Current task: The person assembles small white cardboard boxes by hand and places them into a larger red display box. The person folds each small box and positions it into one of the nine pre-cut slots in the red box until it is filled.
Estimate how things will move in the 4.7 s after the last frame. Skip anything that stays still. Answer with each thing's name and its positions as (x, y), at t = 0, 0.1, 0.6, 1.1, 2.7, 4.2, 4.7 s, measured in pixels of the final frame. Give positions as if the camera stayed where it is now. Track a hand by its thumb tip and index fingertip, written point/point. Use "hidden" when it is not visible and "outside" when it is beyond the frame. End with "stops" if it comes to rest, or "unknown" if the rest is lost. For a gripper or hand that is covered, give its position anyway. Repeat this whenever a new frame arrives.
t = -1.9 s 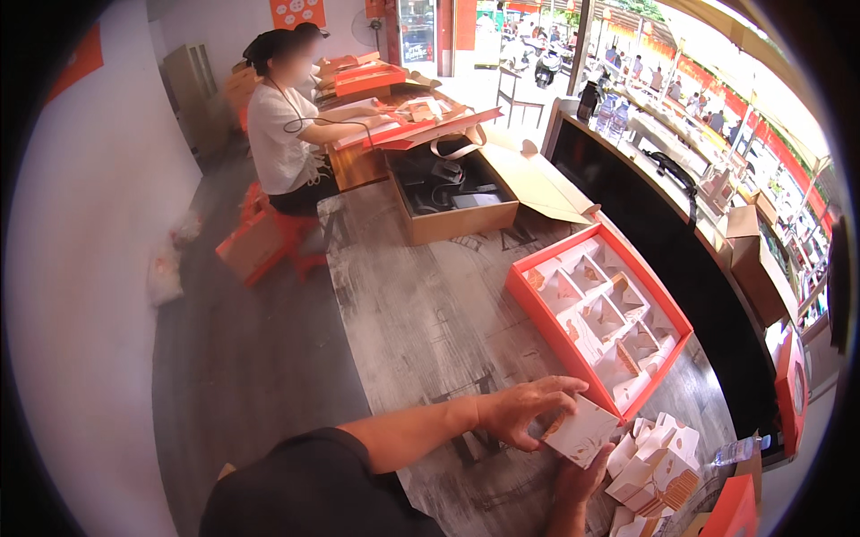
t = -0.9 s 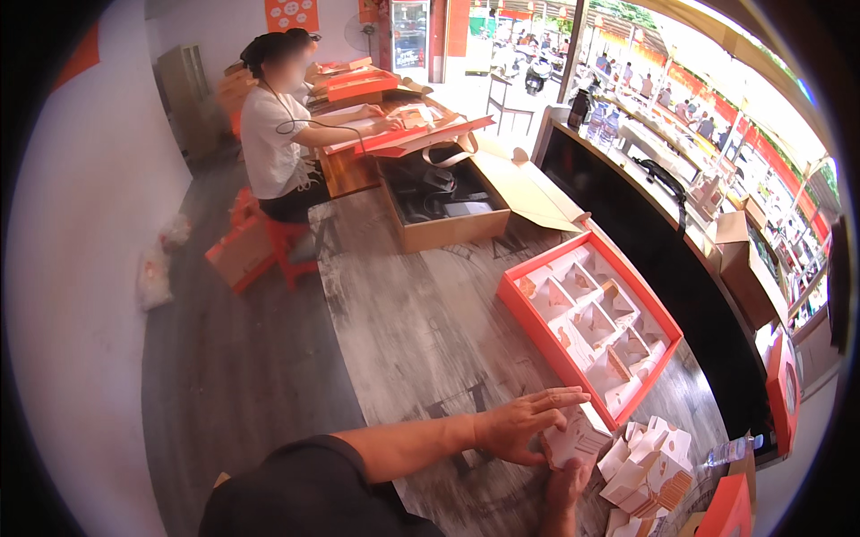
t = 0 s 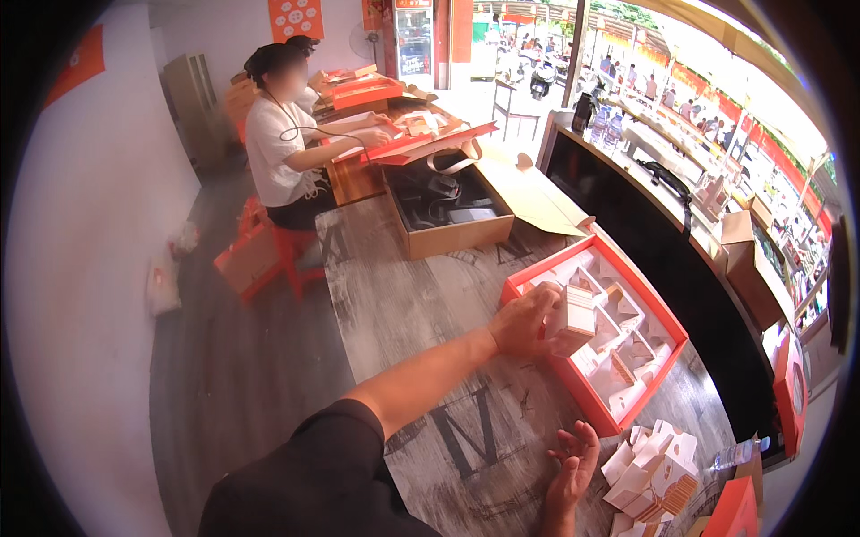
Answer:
small white box with gold-striped side: (570, 320) (573, 322) (538, 345) (571, 267) (580, 279) stops
left hand: (562, 342)/(556, 304) (563, 345)/(558, 307) (516, 366)/(528, 321) (557, 279)/(579, 241) (563, 292)/(595, 280) (585, 302)/(607, 270) (645, 467)/(677, 438)
right hand: (574, 462)/(588, 425) (575, 462)/(591, 425) (567, 442)/(610, 419) (554, 445)/(588, 419) (558, 449)/(589, 423) (533, 441)/(575, 410) (529, 441)/(538, 433)

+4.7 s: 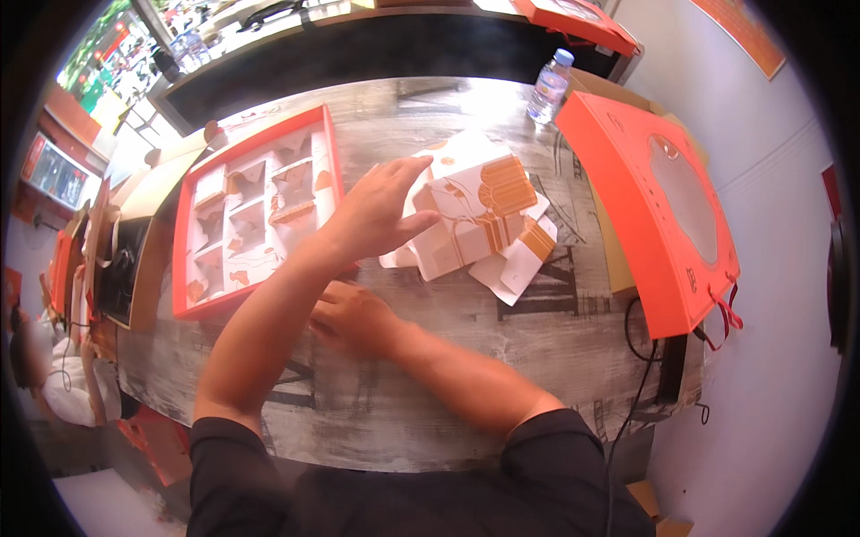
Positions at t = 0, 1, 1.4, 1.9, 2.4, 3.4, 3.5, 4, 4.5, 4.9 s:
flat white carton with gold stripes: (480, 201) (493, 187) (437, 146) (397, 150) (390, 154) (377, 143) stops
flat white carton with gold floral print: hidden hidden hidden (475, 168) (475, 168) (472, 181) (471, 186) (557, 263) (585, 320) (575, 315)
flat white carton with gold band: hidden hidden hidden hidden hidden hidden hidden (482, 249) (511, 311) (522, 337)
left hand: (429, 215)/(426, 159) (472, 239)/(460, 165) (442, 198)/(400, 141) (401, 189)/(367, 141) (415, 211)/(393, 162) (462, 265)/(494, 190) (462, 261)/(490, 196) (514, 301)/(534, 258) (568, 346)/(588, 292) (476, 196)/(454, 128)
right hand: (315, 327)/(310, 315) (311, 319)/(306, 308) (320, 322)/(311, 299) (322, 327)/(310, 307) (318, 328)/(308, 308) (311, 322)/(304, 284) (309, 320)/(302, 290) (314, 328)/(308, 312) (318, 330)/(311, 312) (316, 330)/(302, 307)

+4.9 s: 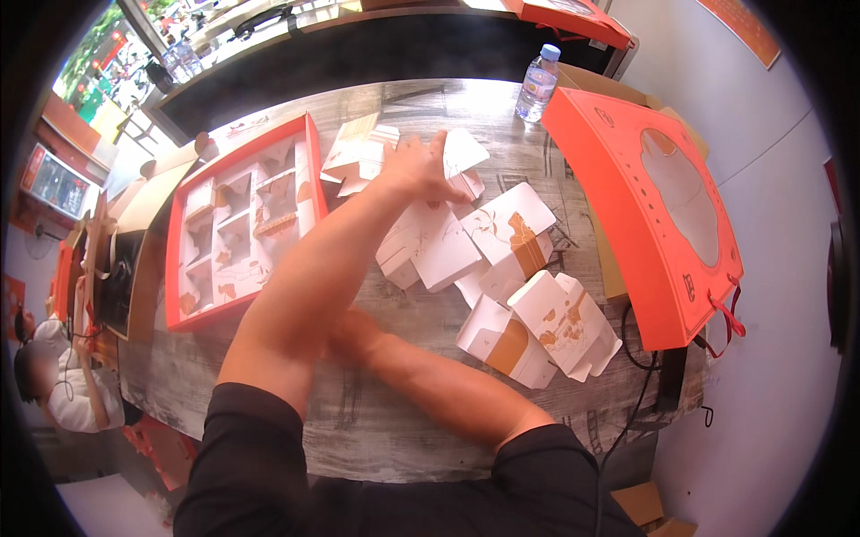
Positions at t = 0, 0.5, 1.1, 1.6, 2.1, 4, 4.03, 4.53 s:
small white folding box with plain back: (457, 156) (474, 163) (427, 128) (249, 317) (254, 335) (277, 359) (277, 359) (282, 363)
left hand: (463, 201)/(440, 131) (465, 217)/(468, 141) (430, 138)/(439, 87) (213, 320)/(250, 262) (237, 335)/(268, 280) (260, 319)/(265, 308) (260, 319)/(265, 308) (175, 341)/(176, 330)
right hand: (302, 341)/(289, 319) (295, 327)/(285, 301) (310, 334)/(298, 315) (319, 309)/(306, 299) (297, 333)/(285, 276) (303, 314)/(295, 297) (304, 314)/(295, 297) (297, 327)/(293, 307)

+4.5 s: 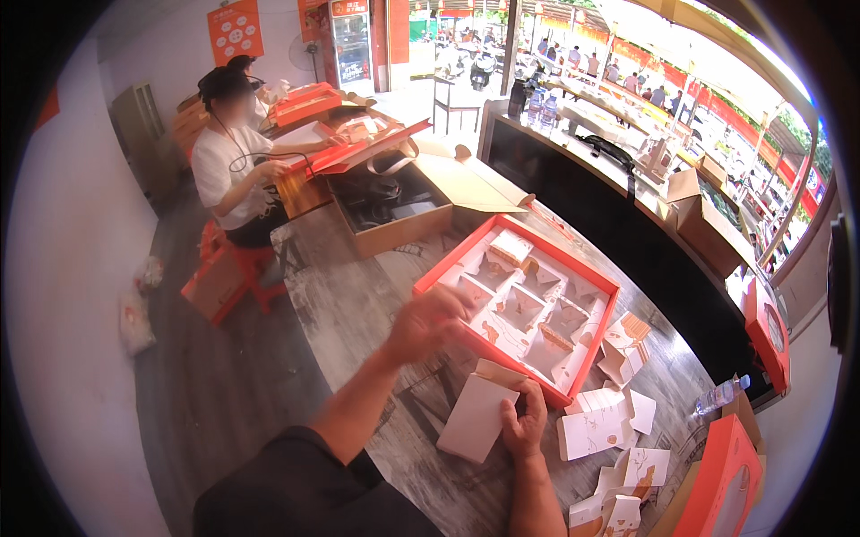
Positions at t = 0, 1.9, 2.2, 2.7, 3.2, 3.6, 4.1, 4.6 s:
left hand: (463, 328)/(461, 318) (95, 439)/(74, 298) (423, 188)/(436, 170) (462, 159)/(438, 175) (506, 163)/(487, 179) (657, 301)/(637, 319) (541, 211)/(528, 229) (551, 233)/(541, 251)

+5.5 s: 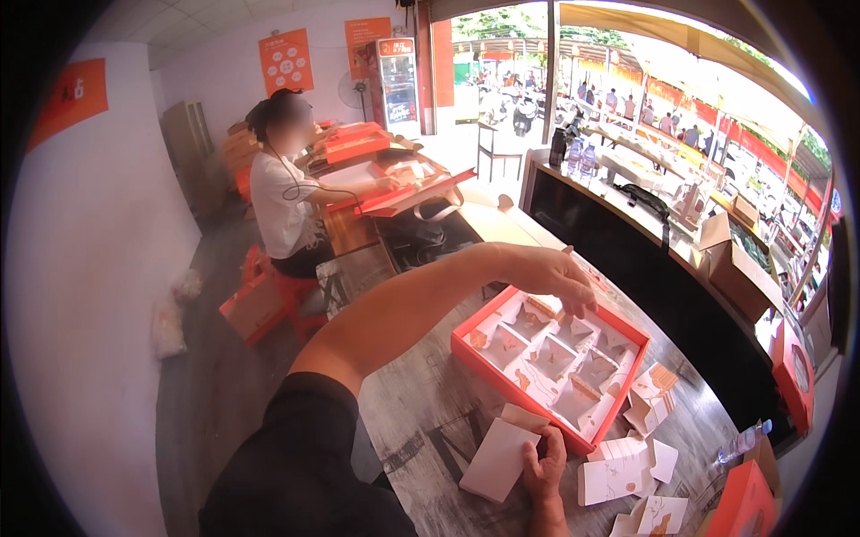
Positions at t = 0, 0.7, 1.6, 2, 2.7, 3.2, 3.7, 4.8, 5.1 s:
small white folding box with plain back: (501, 455) (509, 456) (503, 455) (504, 456) (503, 456) (534, 451) (545, 448) (531, 444) (528, 445)
left hand: (592, 301)/(589, 313) (503, 320)/(536, 269) unknown
right hand: (528, 443)/(538, 431) (533, 447)/(542, 435) (529, 443)/(539, 432) (532, 442)/(540, 430) (532, 444)/(540, 432) (566, 446)/(572, 429) (580, 444)/(585, 427) (557, 443)/(569, 428) (559, 439)/(565, 431)

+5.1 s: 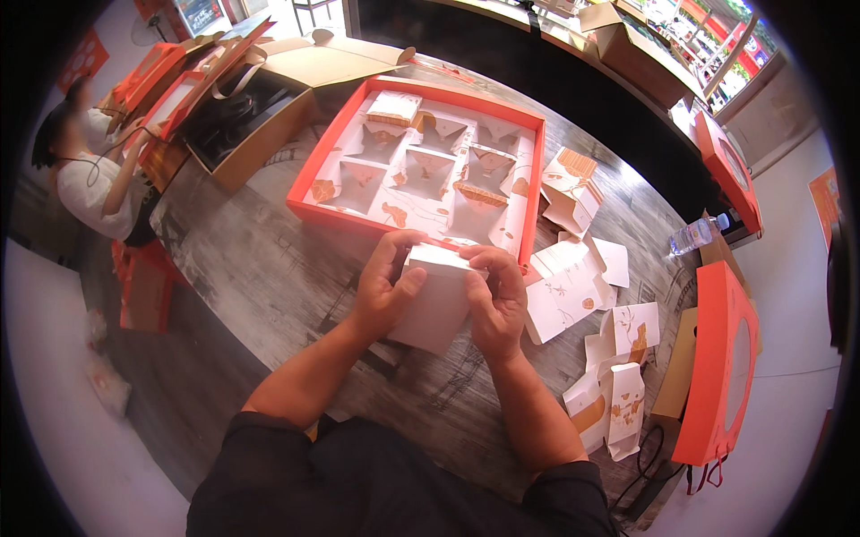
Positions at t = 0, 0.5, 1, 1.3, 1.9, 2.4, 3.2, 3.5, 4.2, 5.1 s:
small white folding box with plain back: (433, 299) (430, 297) (429, 300) (431, 299) (465, 303) (443, 246) (460, 304) (455, 307) (443, 329) (447, 327)
left hand: (422, 271)/(423, 237) (414, 273)/(418, 245) (417, 272)/(428, 257) (409, 254)/(424, 248) (408, 279)/(434, 238) (414, 281)/(417, 232) (425, 326)/(430, 257) (423, 332)/(438, 269) (423, 323)/(428, 300) (421, 321)/(424, 301)
right hand: (469, 277)/(473, 264) (462, 282)/(468, 274) (460, 286)/(463, 276) (446, 286)/(460, 257) (485, 256)/(474, 240) (495, 256)/(481, 226) (468, 338)/(503, 280) (444, 359)/(498, 289) (467, 331)/(479, 310) (468, 334)/(479, 321)

